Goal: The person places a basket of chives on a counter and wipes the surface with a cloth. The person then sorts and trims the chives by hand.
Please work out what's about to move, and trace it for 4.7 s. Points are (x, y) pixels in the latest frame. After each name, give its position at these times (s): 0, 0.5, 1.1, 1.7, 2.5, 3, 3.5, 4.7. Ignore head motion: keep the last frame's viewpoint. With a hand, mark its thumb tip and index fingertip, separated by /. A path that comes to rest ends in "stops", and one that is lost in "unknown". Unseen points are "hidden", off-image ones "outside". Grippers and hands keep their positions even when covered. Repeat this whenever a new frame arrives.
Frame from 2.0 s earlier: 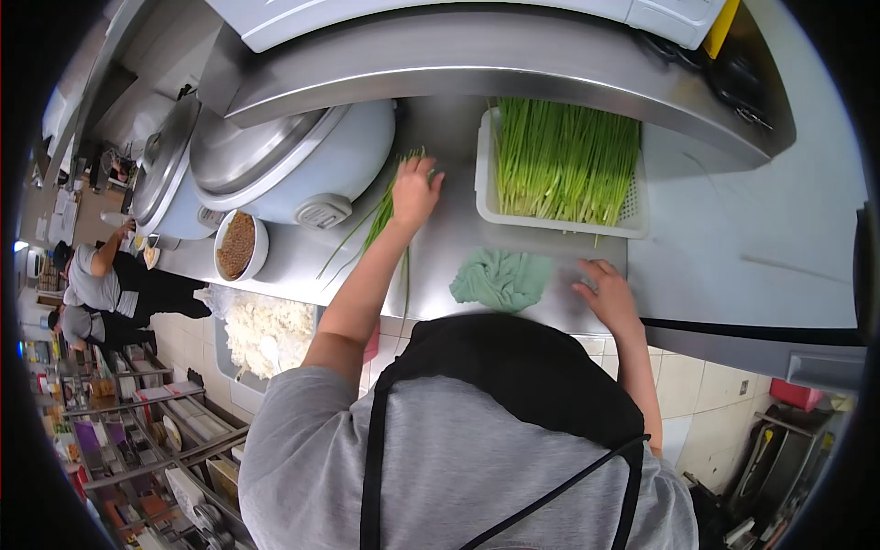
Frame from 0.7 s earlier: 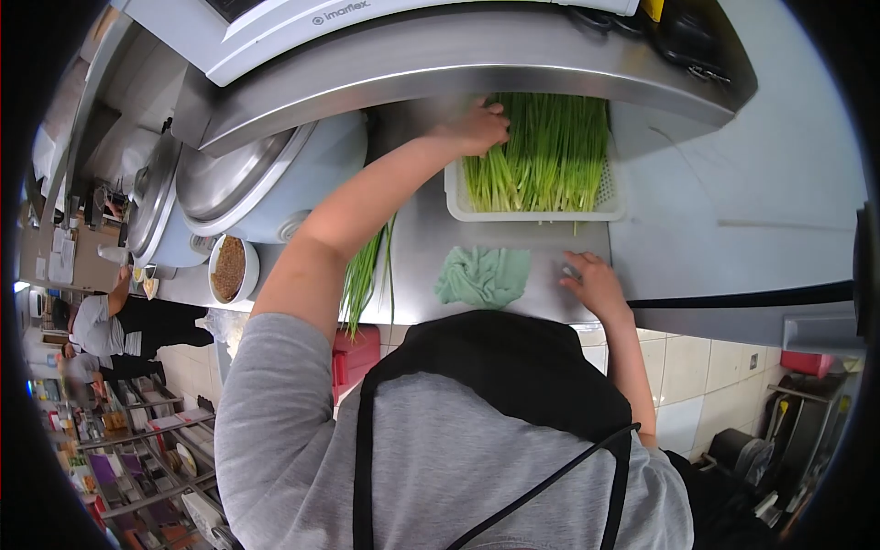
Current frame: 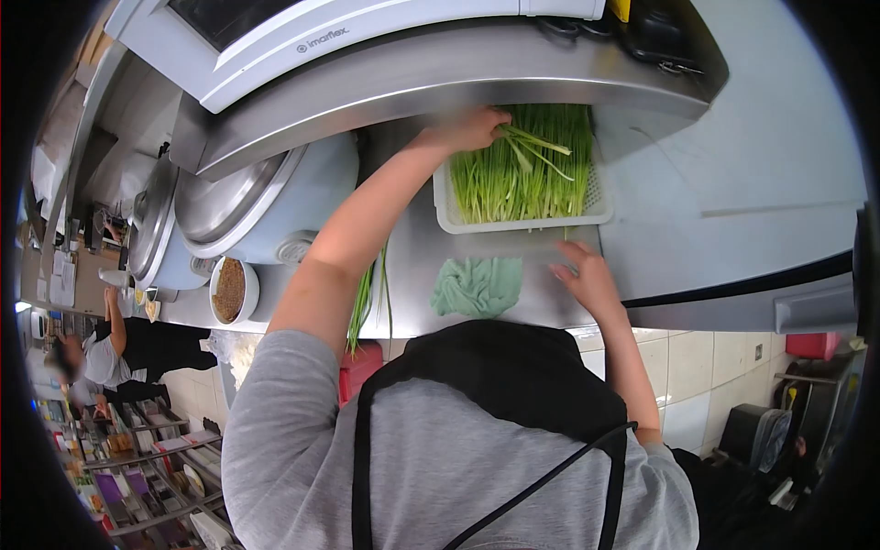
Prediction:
small bunch of chives: (506, 133) (552, 169) (459, 230) (454, 262) (449, 258) (453, 263) (358, 248) (456, 266)
left hand: (499, 135)/(507, 124) (549, 178)/(556, 161) (485, 237)/(476, 232) (474, 245)/(481, 244) (473, 245)/(473, 243) (476, 254)/(479, 253) (376, 218)/(376, 218) (472, 246)/(483, 249)
right hand: (558, 270)/(560, 239) (582, 175)/(581, 161) (526, 247)/(518, 234) (497, 234)/(494, 236) (510, 222)/(509, 224) (560, 217)/(556, 217) (580, 267)/(587, 267) (491, 230)/(488, 233)

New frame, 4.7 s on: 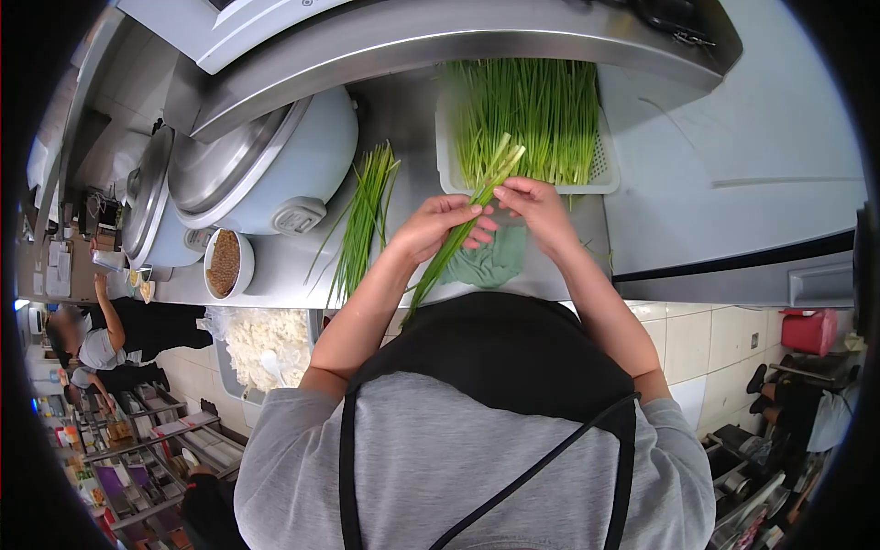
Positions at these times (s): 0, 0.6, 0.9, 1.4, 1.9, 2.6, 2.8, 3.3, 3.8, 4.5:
left hand: (478, 207)/(488, 211) (476, 203)/(479, 206) (482, 205)/(481, 206) (474, 213)/(475, 213) (481, 213)/(480, 210) (484, 221)/(486, 217) (494, 221)/(498, 220) (484, 206)/(493, 216) stops
right hand: (498, 191)/(494, 195) (506, 189)/(504, 189) (510, 186)/(507, 191) (553, 161)/(545, 165) (546, 163)/(540, 168) (543, 207)/(544, 194) (505, 200)/(510, 191) (502, 202)/(503, 196) (505, 200)/(506, 200) (546, 186)/(541, 187)

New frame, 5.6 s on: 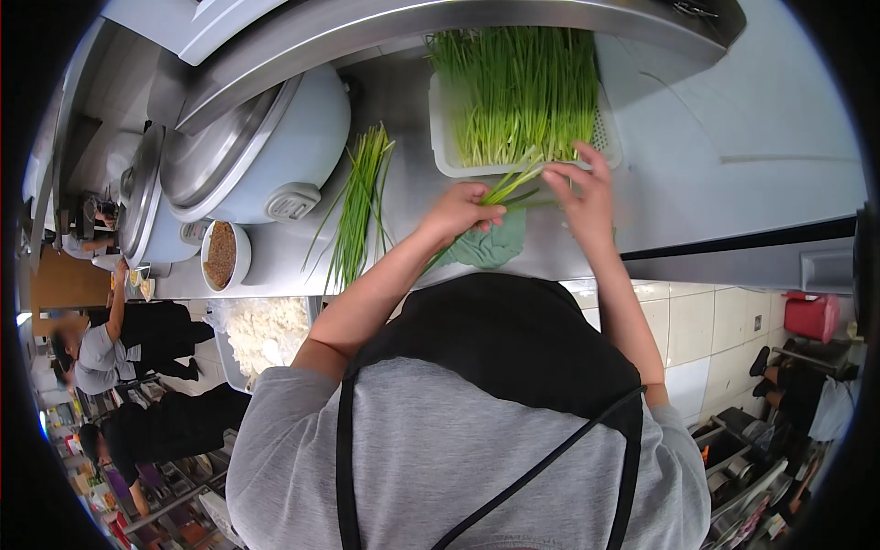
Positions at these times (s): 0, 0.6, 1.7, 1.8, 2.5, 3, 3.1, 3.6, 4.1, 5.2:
green cleaning cloth: (490, 241) (490, 241) (450, 232) (466, 219) (412, 190) (514, 153) (505, 182) (478, 221) (432, 215) (520, 275)
small bunch of chives: (473, 213) (469, 214) (378, 217) (374, 218) (401, 230) (332, 220) (349, 205) (364, 209) hidden hidden
loose pile of chives: (359, 199) (359, 199) (359, 199) (359, 199) (359, 199) (359, 199) (359, 199) (356, 218) (344, 198) (339, 195)
left hand: (503, 208)/(499, 208) (494, 203)/(498, 212) (385, 199)/(393, 205) (383, 200)/(392, 205) (417, 221)/(420, 227) (341, 189)/(350, 196) (346, 166)/(346, 167) (355, 219)/(347, 208) (363, 202)/(353, 175) (365, 208)/(349, 182)
right hand: (547, 179)/(555, 176) (566, 172)/(576, 169) (503, 198)/(491, 191) (507, 191)/(493, 184) (424, 160)/(418, 177) (541, 98)/(518, 108) (511, 129)/(500, 142) (483, 215)/(484, 202) (432, 246)/(425, 223) (531, 293)/(512, 287)

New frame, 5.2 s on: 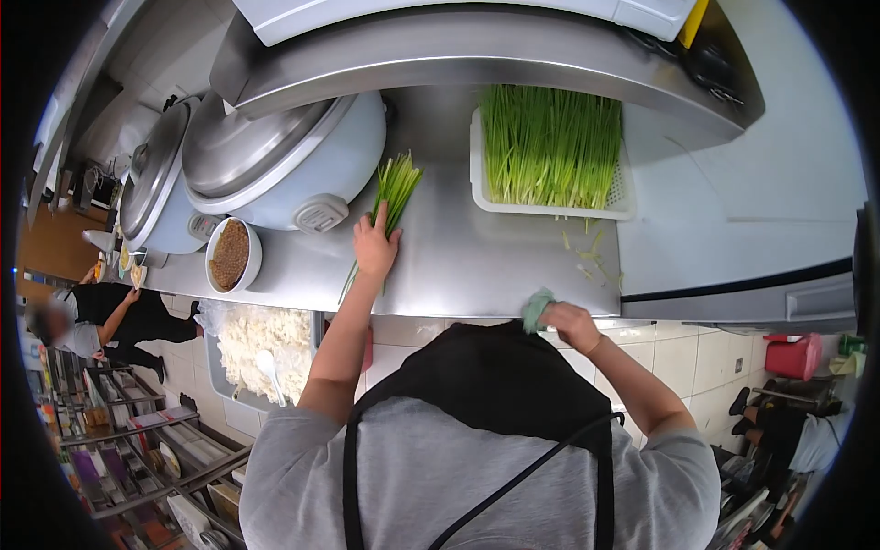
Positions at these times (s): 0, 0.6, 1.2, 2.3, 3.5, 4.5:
green cleaning cloth: (538, 309) (514, 278) (524, 277) stops
small bunch of chives: hidden hidden (514, 144) (507, 153) (492, 141) (463, 234)
loose pile of chives: (385, 214) (425, 229) stops
left hand: (394, 231)/(383, 202) (482, 172)/(494, 161) (497, 142)/(513, 143) (501, 168)/(510, 170) (521, 126)/(525, 122) (495, 176)/(498, 189)
right hand: (548, 326)/(533, 319) (531, 272)/(533, 244) (587, 262)/(589, 244) (580, 264)/(581, 249) (505, 209)/(492, 182) (525, 212)/(526, 216)

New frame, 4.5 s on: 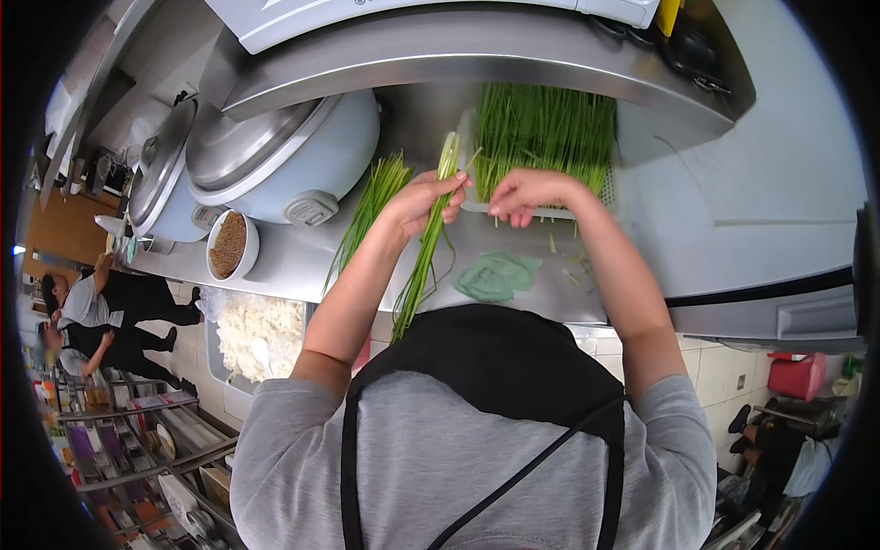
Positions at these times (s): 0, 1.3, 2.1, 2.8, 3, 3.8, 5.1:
small bunch of chives: (430, 231) (468, 263) (470, 269) stops
left hand: (463, 174)/(468, 187) (501, 247)/(500, 247) (507, 253)/(510, 250) (500, 238)/(503, 241) (499, 241)/(502, 244) (498, 250)/(500, 253) (497, 249)/(500, 247)
right hand: (498, 212)/(502, 216) (545, 216)/(540, 220) (515, 233)/(514, 237) (515, 239)/(515, 242) (516, 240)/(516, 244) (545, 231)/(545, 233) (576, 224)/(569, 225)

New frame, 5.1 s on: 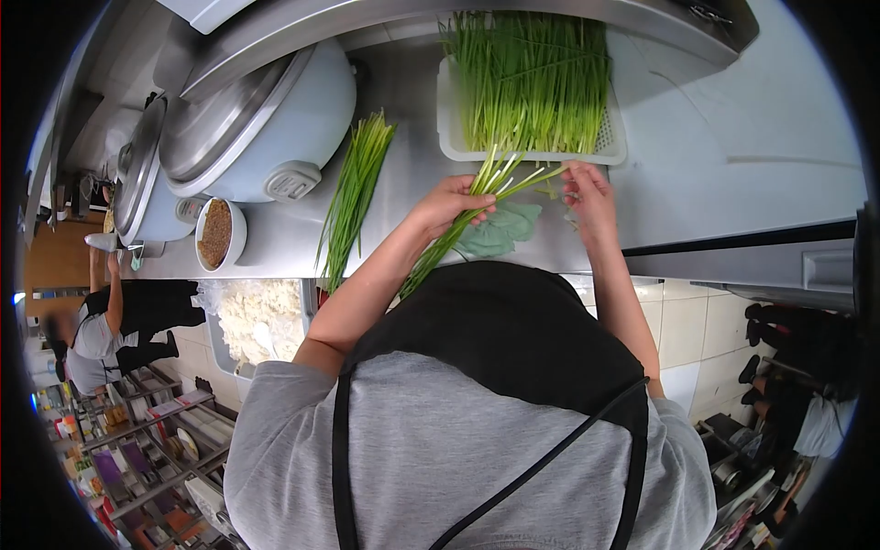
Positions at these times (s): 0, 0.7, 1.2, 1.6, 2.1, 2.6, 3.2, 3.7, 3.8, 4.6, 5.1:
small bunch of chives: (458, 225) (454, 221) (458, 222) (444, 219) (444, 219) (456, 228) (458, 223) (458, 224) (458, 223) (464, 226) (460, 208)
left hand: (491, 198)/(494, 196) (494, 209)/(487, 201) (504, 216)/(499, 188) (492, 210)/(499, 193) (494, 213)/(503, 185) (499, 216)/(497, 201) (511, 211)/(504, 194) (510, 213)/(506, 199) (510, 213)/(507, 200) (506, 220)/(510, 207) (499, 186)/(501, 183)
right hand: (575, 166)/(567, 167) (571, 189)/(577, 184) (521, 194)/(527, 190) (505, 199)/(522, 194) (510, 199)/(517, 194) (577, 193)/(581, 183) (516, 189)/(522, 184) (513, 193)/(518, 189) (516, 194)/(519, 191) (586, 181)/(590, 186) (544, 154)/(538, 139)

